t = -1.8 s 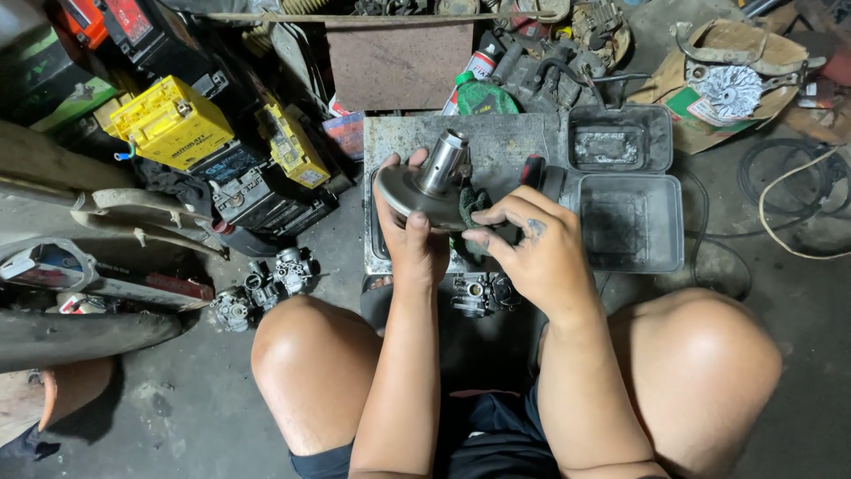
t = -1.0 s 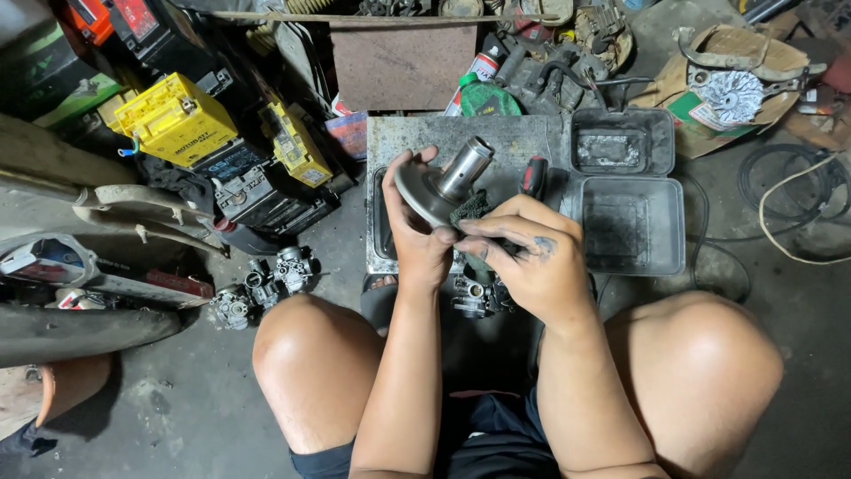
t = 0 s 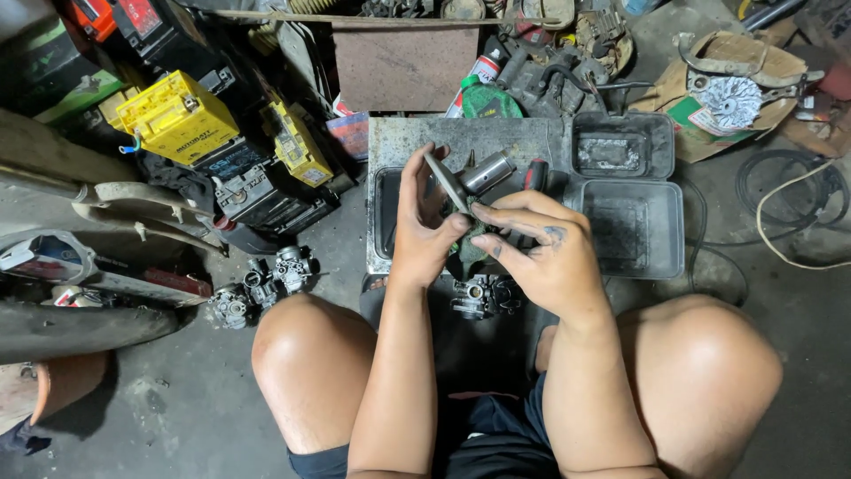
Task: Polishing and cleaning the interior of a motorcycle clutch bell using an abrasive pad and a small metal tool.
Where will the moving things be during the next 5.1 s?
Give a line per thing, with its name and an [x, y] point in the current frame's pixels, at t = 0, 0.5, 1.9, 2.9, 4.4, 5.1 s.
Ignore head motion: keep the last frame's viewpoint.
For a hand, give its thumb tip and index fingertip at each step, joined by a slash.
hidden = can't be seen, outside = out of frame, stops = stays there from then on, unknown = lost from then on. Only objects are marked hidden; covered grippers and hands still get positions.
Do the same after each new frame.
steel pulley half with long shaft: [456, 184] [441, 191] [422, 202] [425, 204] [487, 258] [462, 233]
dark green rag: [473, 246] [467, 233] [471, 224] [466, 229] [492, 235] [526, 202]
left hand: [465, 221]/[431, 149] [417, 188]/[401, 164] [359, 195]/[397, 157] [374, 240]/[407, 156] [500, 296]/[501, 207] [439, 260]/[463, 152]
right hand: [476, 236]/[476, 214] [468, 239]/[462, 224] [470, 245]/[472, 234] [463, 248]/[454, 229] [489, 240]/[485, 236] [559, 180]/[555, 171]

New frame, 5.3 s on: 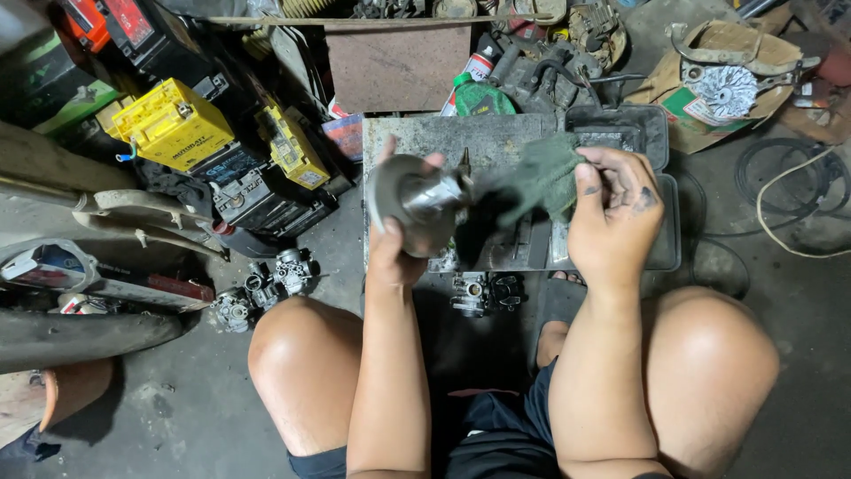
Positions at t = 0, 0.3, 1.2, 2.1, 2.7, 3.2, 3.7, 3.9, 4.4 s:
steel pulley half with long shaft: [419, 204] [375, 201] [388, 235] [431, 210] [452, 203] [448, 209] [439, 222] [432, 223] [432, 224]
dark green rag: [543, 180] [544, 169] [511, 186] stops
left hand: [390, 222]/[389, 133] [334, 228]/[332, 152] [300, 259]/[397, 148] [359, 221]/[427, 140] [422, 209]/[437, 137] [374, 218]/[452, 138] [354, 236]/[450, 142] [347, 238]/[442, 144] [349, 241]/[440, 149]
right hand: [581, 165]/[577, 154] [578, 155]/[577, 148] [514, 177]/[516, 172] [505, 187]/[497, 182] [542, 195]/[536, 186] [560, 195]/[553, 187] [546, 196]/[535, 190] [535, 195]/[524, 193] [514, 200]/[512, 215]

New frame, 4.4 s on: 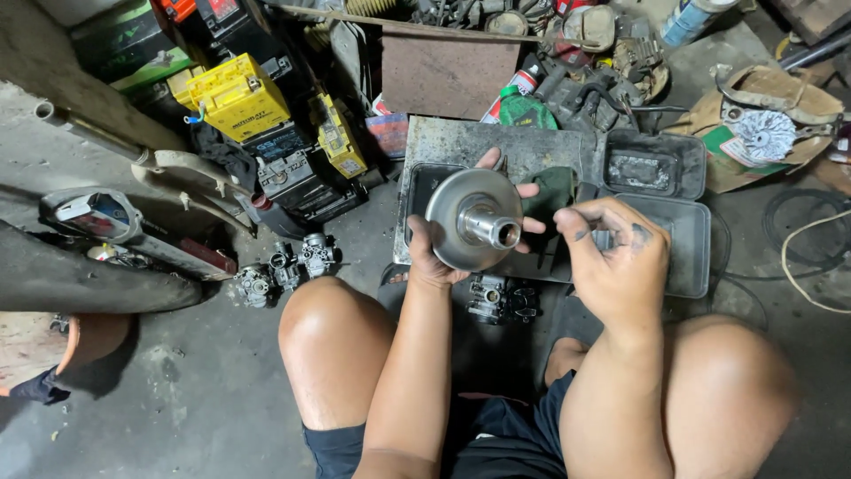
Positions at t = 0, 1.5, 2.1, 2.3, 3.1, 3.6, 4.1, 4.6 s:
steel pulley half with long shaft: [476, 221] [478, 223] [469, 227] [462, 225] [488, 252] [495, 269] [496, 266] [494, 282]
dark green rag: [551, 194] [551, 194] [551, 194] [551, 194] [583, 184] [520, 257] [567, 260] [514, 256]
left hand: [398, 226]/[492, 152] [404, 241]/[493, 151] [384, 232]/[495, 157] [379, 227]/[486, 153] [397, 222]/[535, 198] [465, 210]/[524, 211] [449, 216]/[526, 220] [479, 227]/[526, 227]
right hand: [563, 207]/[559, 221] [601, 202]/[599, 177] [591, 195]/[594, 180] [560, 209]/[575, 211] [595, 184]/[619, 181] [533, 266]/[521, 249] [573, 274]/[559, 248] [515, 275]/[506, 251]

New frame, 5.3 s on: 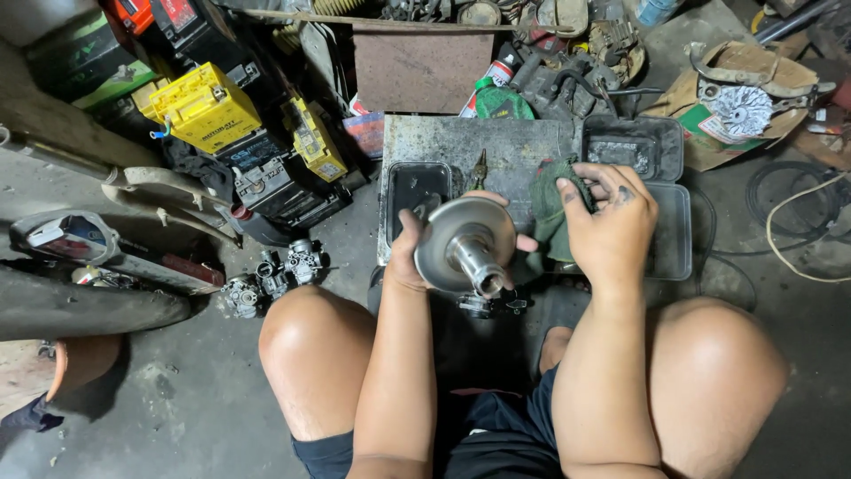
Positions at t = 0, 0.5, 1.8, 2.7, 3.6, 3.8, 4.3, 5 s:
steel pulley half with long shaft: [467, 247] [441, 223] [438, 198] [490, 203] [629, 206] [638, 219] [618, 230] [618, 225]
dark green rag: [552, 206] [513, 198] stops
left hand: [390, 213]/[504, 199] [360, 207]/[464, 162] [372, 197]/[427, 148] [457, 212]/[479, 150] [490, 166]/[508, 148] [489, 165]/[507, 151] [478, 164]/[494, 155] [412, 165]/[420, 159]
right hand: [562, 187]/[573, 172] [550, 184]/[554, 185] [526, 193]/[517, 186] [535, 196]/[542, 188] [661, 197]/[675, 198] [667, 208]/[679, 212] [638, 225]/[649, 228] [610, 195]/[626, 195]

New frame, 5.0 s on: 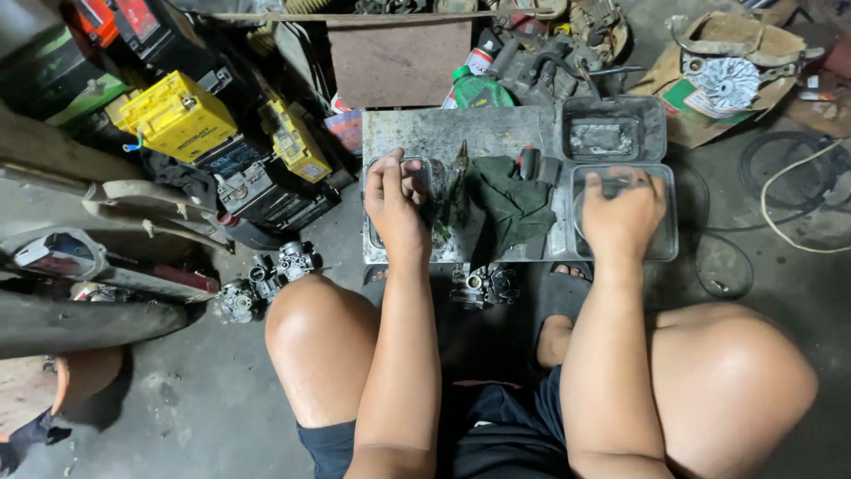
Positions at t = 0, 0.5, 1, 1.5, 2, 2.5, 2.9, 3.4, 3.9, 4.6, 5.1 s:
steel pulley disc with center hole: [403, 216] [403, 216] [406, 213] [411, 213] [413, 176] [384, 185] [373, 190] [384, 186] [351, 196] [347, 202] [344, 195]
small wire brush with green handle: hidden [437, 228] [437, 228] [437, 228] [437, 228] [437, 228] [437, 228] [448, 221] [431, 205] [444, 183] [410, 209]
left hand: [389, 159]/[397, 153] [347, 174]/[354, 170] [329, 180]/[334, 176] [329, 180]/[333, 176] [328, 182]/[336, 176] [410, 223]/[329, 145] [413, 201]/[325, 154] [429, 201]/[347, 147] [299, 212]/[327, 154] [279, 227]/[328, 151] [309, 213]/[307, 165]
right hand: [593, 179]/[610, 177] [451, 221]/[459, 216] [424, 208]/[429, 220] [423, 210]/[426, 216] [446, 180]/[444, 181] [429, 190]/[427, 195] [444, 191]/[460, 203] [458, 222]/[461, 214] [457, 215]/[449, 205] [466, 192]/[472, 196] [460, 213]/[448, 217]

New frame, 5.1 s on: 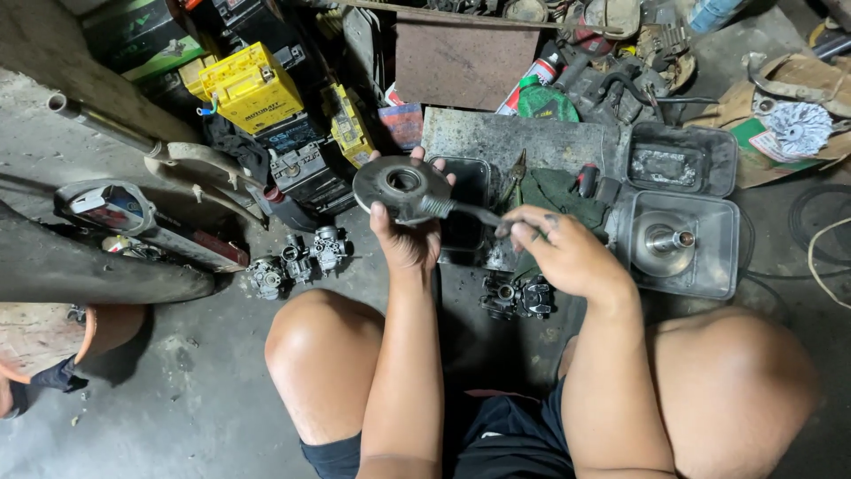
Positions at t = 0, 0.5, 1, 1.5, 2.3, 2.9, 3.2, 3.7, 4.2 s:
steel pulley disc with center hole: [402, 189] [410, 192] [410, 195] [415, 198] [422, 203] [427, 206] [435, 211] [451, 215] [453, 215]
small wire brush with green handle: [476, 213] [485, 210] [480, 223] [485, 222] [507, 197] [505, 213] [498, 205] [484, 206] [487, 201]
left hand: [372, 203]/[371, 154] [368, 207]/[386, 147] [370, 206]/[402, 145] [368, 204]/[415, 144] [363, 203]/[434, 149] [365, 200]/[451, 154] [372, 198]/[460, 158] [386, 192]/[472, 165] [380, 190]/[478, 173]
right hand: [522, 224]/[505, 226] [523, 226]/[508, 221] [516, 234]/[503, 230] [522, 233]/[516, 225] [542, 217]/[536, 205] [538, 225]/[528, 218] [537, 220]/[526, 210] [522, 222]/[509, 215] [525, 219]/[513, 211]

